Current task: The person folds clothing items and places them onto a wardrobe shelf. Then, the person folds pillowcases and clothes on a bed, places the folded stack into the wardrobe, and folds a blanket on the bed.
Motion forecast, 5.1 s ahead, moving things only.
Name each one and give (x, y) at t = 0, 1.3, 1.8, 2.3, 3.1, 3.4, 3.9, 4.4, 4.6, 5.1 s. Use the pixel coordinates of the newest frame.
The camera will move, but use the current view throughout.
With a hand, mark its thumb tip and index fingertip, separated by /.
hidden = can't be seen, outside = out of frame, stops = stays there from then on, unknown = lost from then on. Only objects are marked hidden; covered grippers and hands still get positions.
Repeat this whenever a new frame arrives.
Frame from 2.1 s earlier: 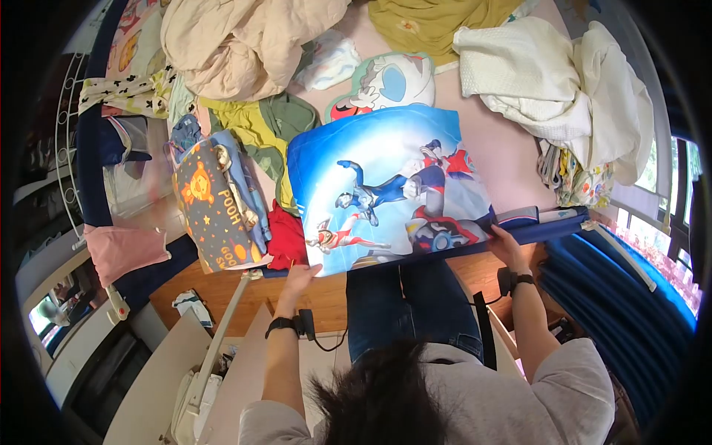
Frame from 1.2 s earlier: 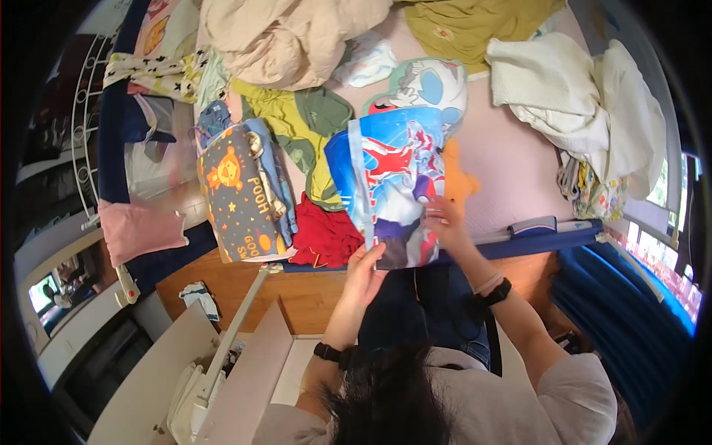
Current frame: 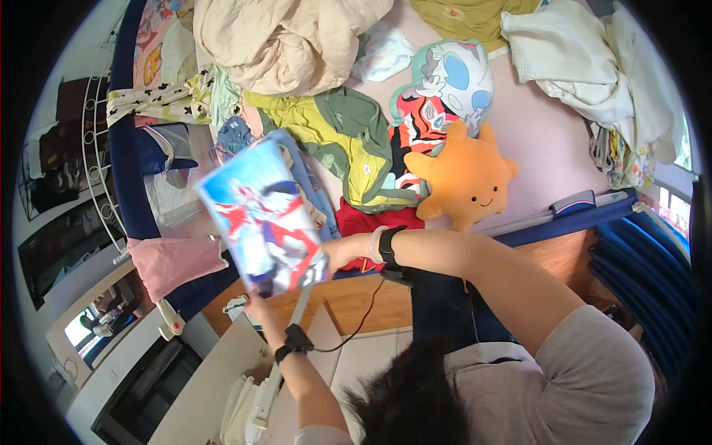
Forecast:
blue Ultraman print pillowcase: (265, 217) (273, 209) (245, 210) (239, 202) (392, 206) (388, 210) (391, 211) (400, 296) (408, 292) (382, 346)
stack of folded pillowcases: (303, 189) (284, 169) (266, 186) (256, 191) (394, 205) (393, 205) (395, 214) (380, 258) (374, 259) (432, 398)
green and yellow jacket: (339, 142) (339, 142) (339, 142) (339, 142) (339, 142) (339, 142) (339, 142) (322, 166) (310, 172) (316, 247)
left hand: (248, 285)/(247, 288) (301, 262)/(319, 248) (282, 254)/(290, 238) (265, 243)/(273, 231) (420, 271)/(424, 261) (424, 259)/(426, 251) (413, 263)/(417, 252) (421, 279)/(423, 272) (416, 283)/(415, 275) (413, 370)/(414, 363)
right hand: (326, 271)/(322, 266) (293, 207)/(310, 195) (270, 218)/(292, 200) (255, 207)/(286, 185) (432, 234)/(434, 203) (415, 202)/(420, 131) (397, 162)/(387, 151) (436, 264)/(413, 242) (431, 247)/(411, 219) (386, 301)/(375, 293)

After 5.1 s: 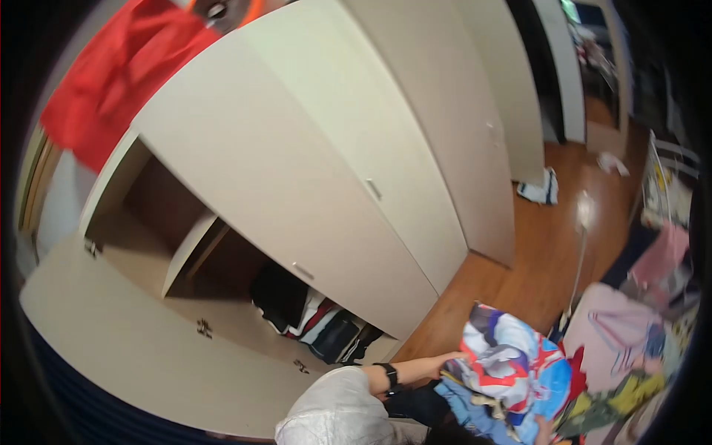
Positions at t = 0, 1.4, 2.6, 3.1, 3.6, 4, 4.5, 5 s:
blue Ultraman print pillowcase: (512, 362) (409, 244) (435, 274) (211, 180) (199, 184) (183, 184) (193, 189) (184, 215)
stack of folded pillowcases: (489, 409) (415, 285) (446, 311) (236, 221) (212, 200) (195, 197) (205, 201) (192, 224)
beige wardrobe door with right hinges: (284, 189) (324, 148) (336, 84) (336, 84) (336, 84) (336, 84) (336, 84) hidden
left hand: (465, 359)/(468, 363) (383, 268)/(391, 270) (395, 308)/(405, 304) (169, 215)/(177, 205) (173, 223)/(178, 223) (197, 213)/(178, 194) (193, 225)/(182, 209) (251, 278)/(244, 277)
right hand: (542, 403)/(544, 393) (465, 264)/(464, 264) (497, 286)/(491, 280) (265, 163)/(265, 158) (223, 161)/(229, 160) (234, 176)/(206, 164) (230, 185)/(207, 180) (213, 209)/(193, 210)

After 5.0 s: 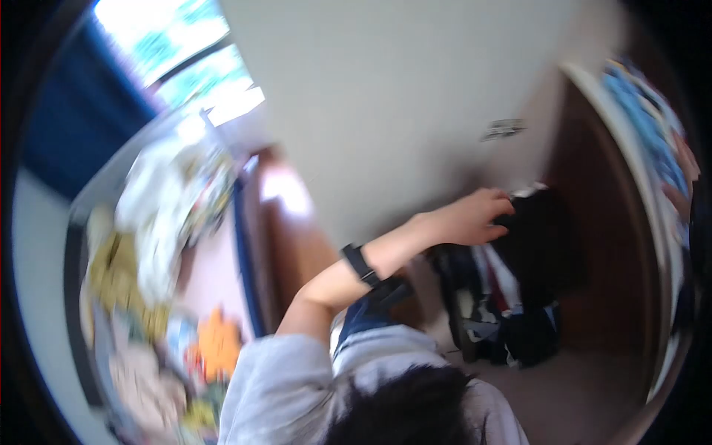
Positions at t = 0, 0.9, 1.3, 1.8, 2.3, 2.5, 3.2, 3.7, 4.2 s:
white quilted blanket: (161, 206) (161, 206) (161, 206) (163, 221) (189, 225) (206, 219) (62, 270) (177, 273) (188, 273)
beige wardrobe door with left hinges: (384, 117) (266, 206) (207, 237) hidden hidden hidden hidden hidden hidden
left hand: (504, 233)/(513, 215) (236, 321)/(240, 317) (190, 320)/(193, 320) (189, 308)/(195, 310) (154, 267)/(167, 281) (173, 273)/(183, 275) unknown
right hand: (660, 202)/(666, 139) (219, 311)/(215, 284) (154, 221)/(145, 213) (132, 208)/(124, 194) (183, 182)/(185, 179) (213, 157)/(216, 160) (76, 110)/(76, 108) (177, 165)/(179, 161) (157, 257)/(151, 259)

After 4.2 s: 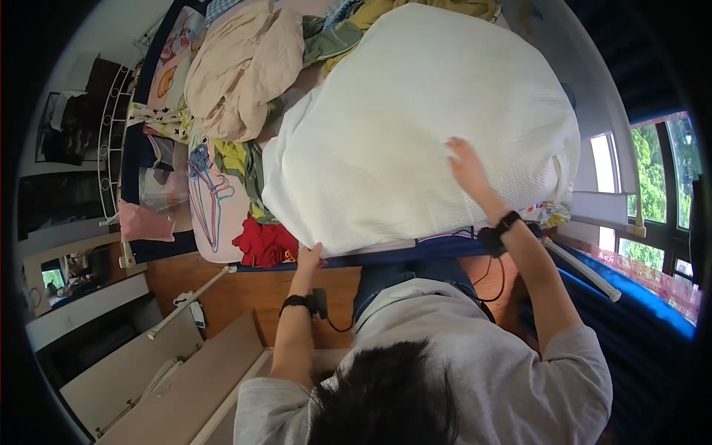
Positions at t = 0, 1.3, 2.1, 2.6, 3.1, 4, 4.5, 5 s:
white quilted blanket: (423, 133) (399, 154) (428, 138) (402, 39) (354, 123) (380, 140) (435, 167) hidden
left hand: (320, 243)/(316, 244) (336, 192)/(323, 170) (353, 253)/(355, 224) (129, 207)/(130, 192) (267, 239)/(269, 236) (285, 252)/(289, 252) (211, 202)/(218, 200) unknown
right hand: (454, 159)/(451, 145) (348, 184)/(345, 177) (525, 193)/(530, 189) outside (530, 86)/(526, 85) (411, 206)/(411, 193) (572, 141)/(571, 137) unknown

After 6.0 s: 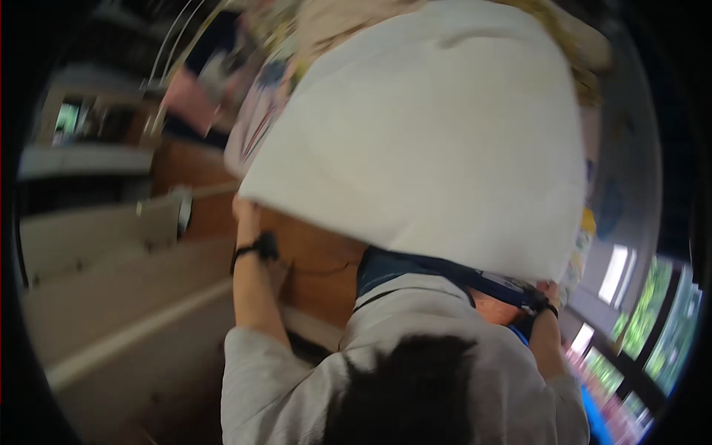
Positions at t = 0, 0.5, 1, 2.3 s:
white quilted blanket: (428, 150) (393, 156) (411, 127) (607, 107)
left hand: (245, 188)/(245, 183) (234, 192)/(238, 186) (246, 158)/(241, 140) unknown
right hand: (543, 279)/(545, 275) (555, 258)/(550, 257) (581, 160)/(586, 166) (493, 276)/(555, 252)

